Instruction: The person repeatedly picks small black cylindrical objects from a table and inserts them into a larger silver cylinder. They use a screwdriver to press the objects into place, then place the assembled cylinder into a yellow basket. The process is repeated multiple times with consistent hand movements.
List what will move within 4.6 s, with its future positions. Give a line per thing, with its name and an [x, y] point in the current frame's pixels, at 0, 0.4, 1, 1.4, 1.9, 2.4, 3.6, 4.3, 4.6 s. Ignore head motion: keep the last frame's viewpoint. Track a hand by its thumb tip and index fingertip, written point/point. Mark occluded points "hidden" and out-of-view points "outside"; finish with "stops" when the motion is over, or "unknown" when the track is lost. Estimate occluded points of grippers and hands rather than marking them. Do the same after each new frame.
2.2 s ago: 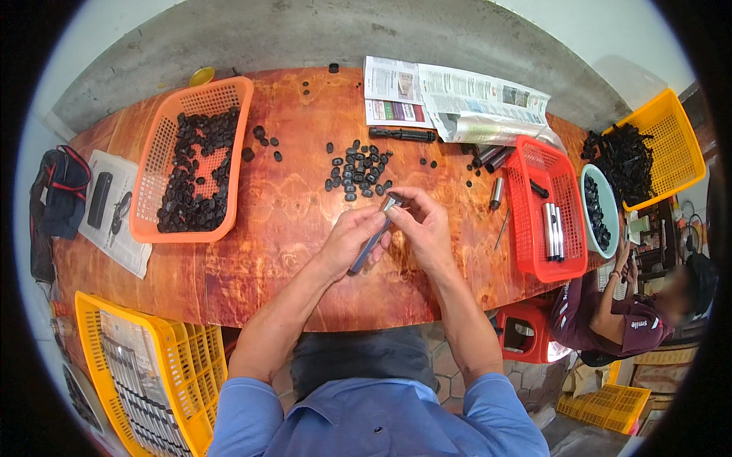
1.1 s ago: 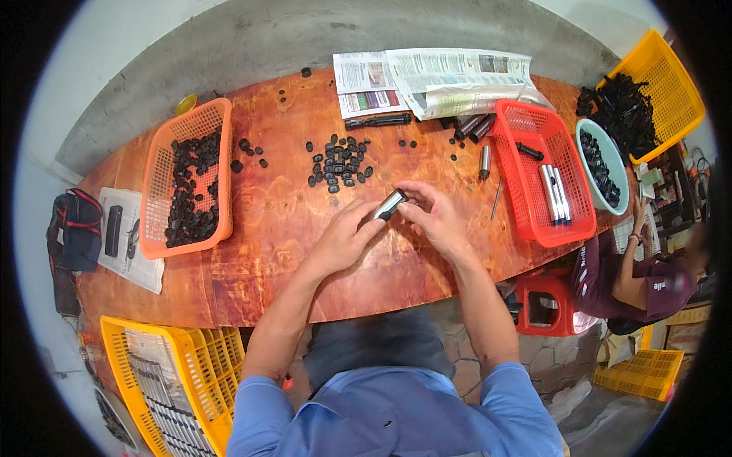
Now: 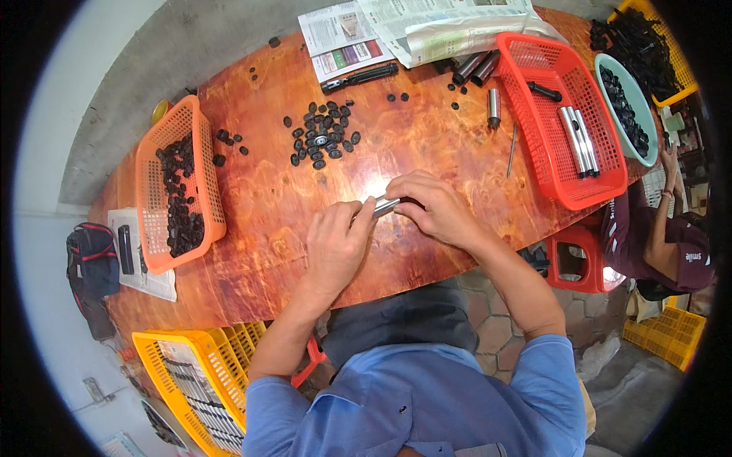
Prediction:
silver metal cylinder: [371, 211] [368, 211] [366, 213] [372, 210] [371, 216] [362, 203] [362, 206] [325, 187] [324, 182]
left hand: [372, 221]/[371, 200] [374, 223]/[373, 200] [371, 224]/[367, 203] [372, 229]/[369, 211] [371, 225]/[368, 208] [370, 211]/[363, 191] [366, 212]/[360, 194] [314, 176]/[328, 163] [312, 176]/[325, 161]
right hand: [399, 207]/[394, 196] [394, 197]/[393, 189] [368, 165]/[375, 138] [369, 167]/[375, 134] [367, 167]/[375, 134] [364, 152]/[372, 118] [363, 152]/[374, 124] [365, 198]/[365, 193] [368, 188]/[367, 184]

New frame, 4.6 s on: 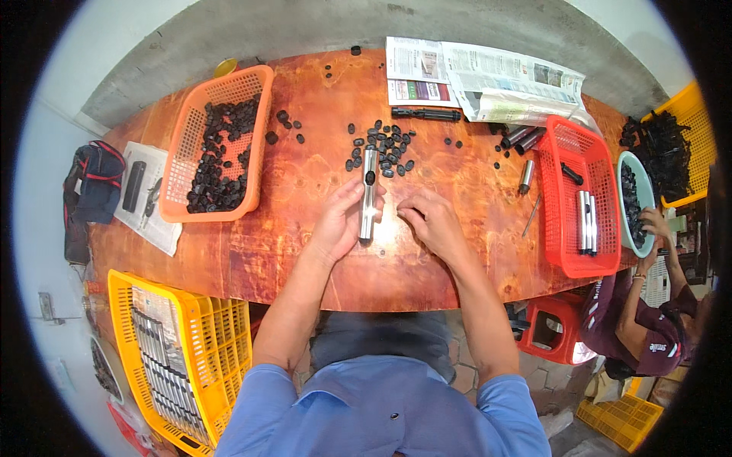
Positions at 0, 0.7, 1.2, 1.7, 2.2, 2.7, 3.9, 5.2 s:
silver metal cylinder: [368, 194] [362, 189] [365, 194] [379, 202] [393, 211] [386, 219] [392, 229] [401, 232]
black oval button cap: hidden [430, 199] [429, 197] [432, 187] [408, 196] hidden hidden hidden
left hand: [361, 185]/[375, 176] [352, 181]/[364, 171] [355, 182]/[367, 172] [370, 191]/[383, 181] [388, 201]/[402, 183] [387, 201]/[401, 195] [400, 219]/[410, 216] [402, 241]/[405, 223]
right hand: [404, 211]/[403, 209] [427, 203]/[426, 189] [430, 196]/[429, 183] [432, 194]/[439, 181] [411, 202]/[413, 187] [398, 214]/[401, 198] [418, 198]/[410, 184] [430, 235]/[428, 223]

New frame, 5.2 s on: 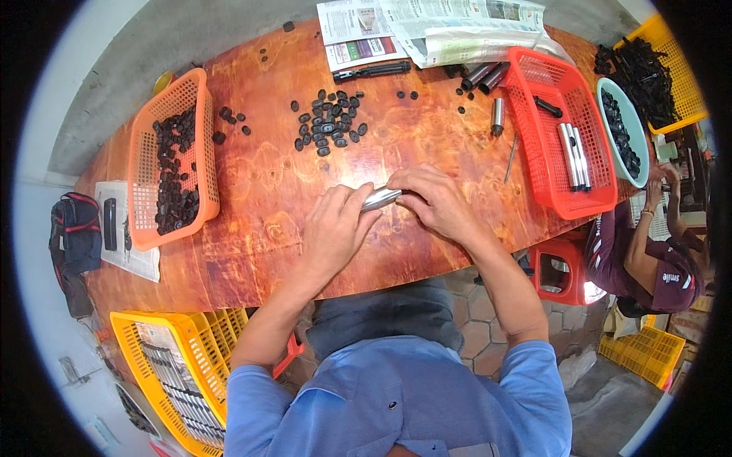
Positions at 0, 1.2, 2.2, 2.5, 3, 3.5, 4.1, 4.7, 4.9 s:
silver metal cylinder: [369, 202] [373, 212] [362, 183] [330, 164] [301, 150] [272, 143] [292, 144] [313, 152] [319, 154]
left hand: [373, 211]/[372, 191] [377, 224]/[373, 205] [368, 189]/[359, 168] [316, 143]/[334, 145] [284, 137]/[304, 121] [250, 137]/[266, 117] [270, 133]/[286, 121] [296, 137]/[314, 121] [303, 139]/[321, 123]
right hand: [402, 198]/[397, 186] [375, 163]/[385, 133] [386, 138]/[392, 127] [369, 169]/[373, 163] [363, 148]/[361, 141] outside [379, 105]/[369, 93] [396, 123]/[399, 119] [398, 121]/[399, 110]

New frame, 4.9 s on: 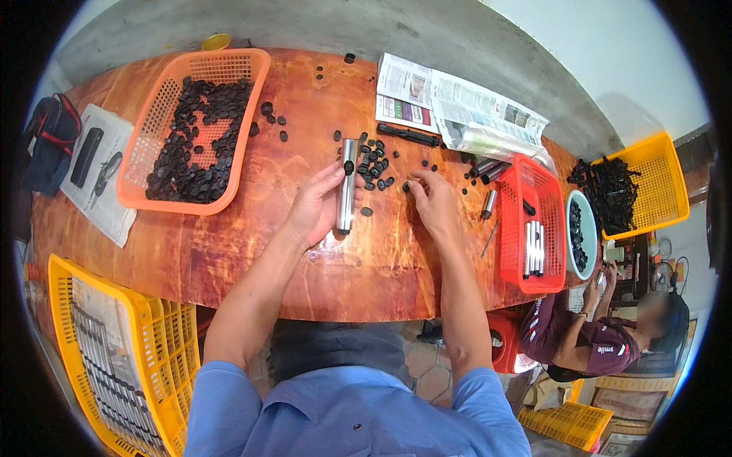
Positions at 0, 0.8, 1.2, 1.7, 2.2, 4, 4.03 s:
silver metal cylinder: [347, 187] [369, 204] [370, 209] [363, 218] [345, 206] [375, 248] [375, 248]
black oval button cap: [406, 187] [386, 192] [377, 192] hidden hidden hidden hidden
left hand: [340, 169]/[357, 161] [366, 191]/[382, 178] [369, 191]/[383, 182] [363, 186]/[384, 202] [350, 177]/[366, 190] [370, 257]/[381, 238] [371, 257]/[382, 239]
right hand: [412, 183]/[415, 174] [388, 201]/[391, 184] [381, 201]/[384, 186] [390, 207]/[388, 199] [384, 217]/[383, 203] [399, 251]/[398, 242] [398, 250]/[398, 242]

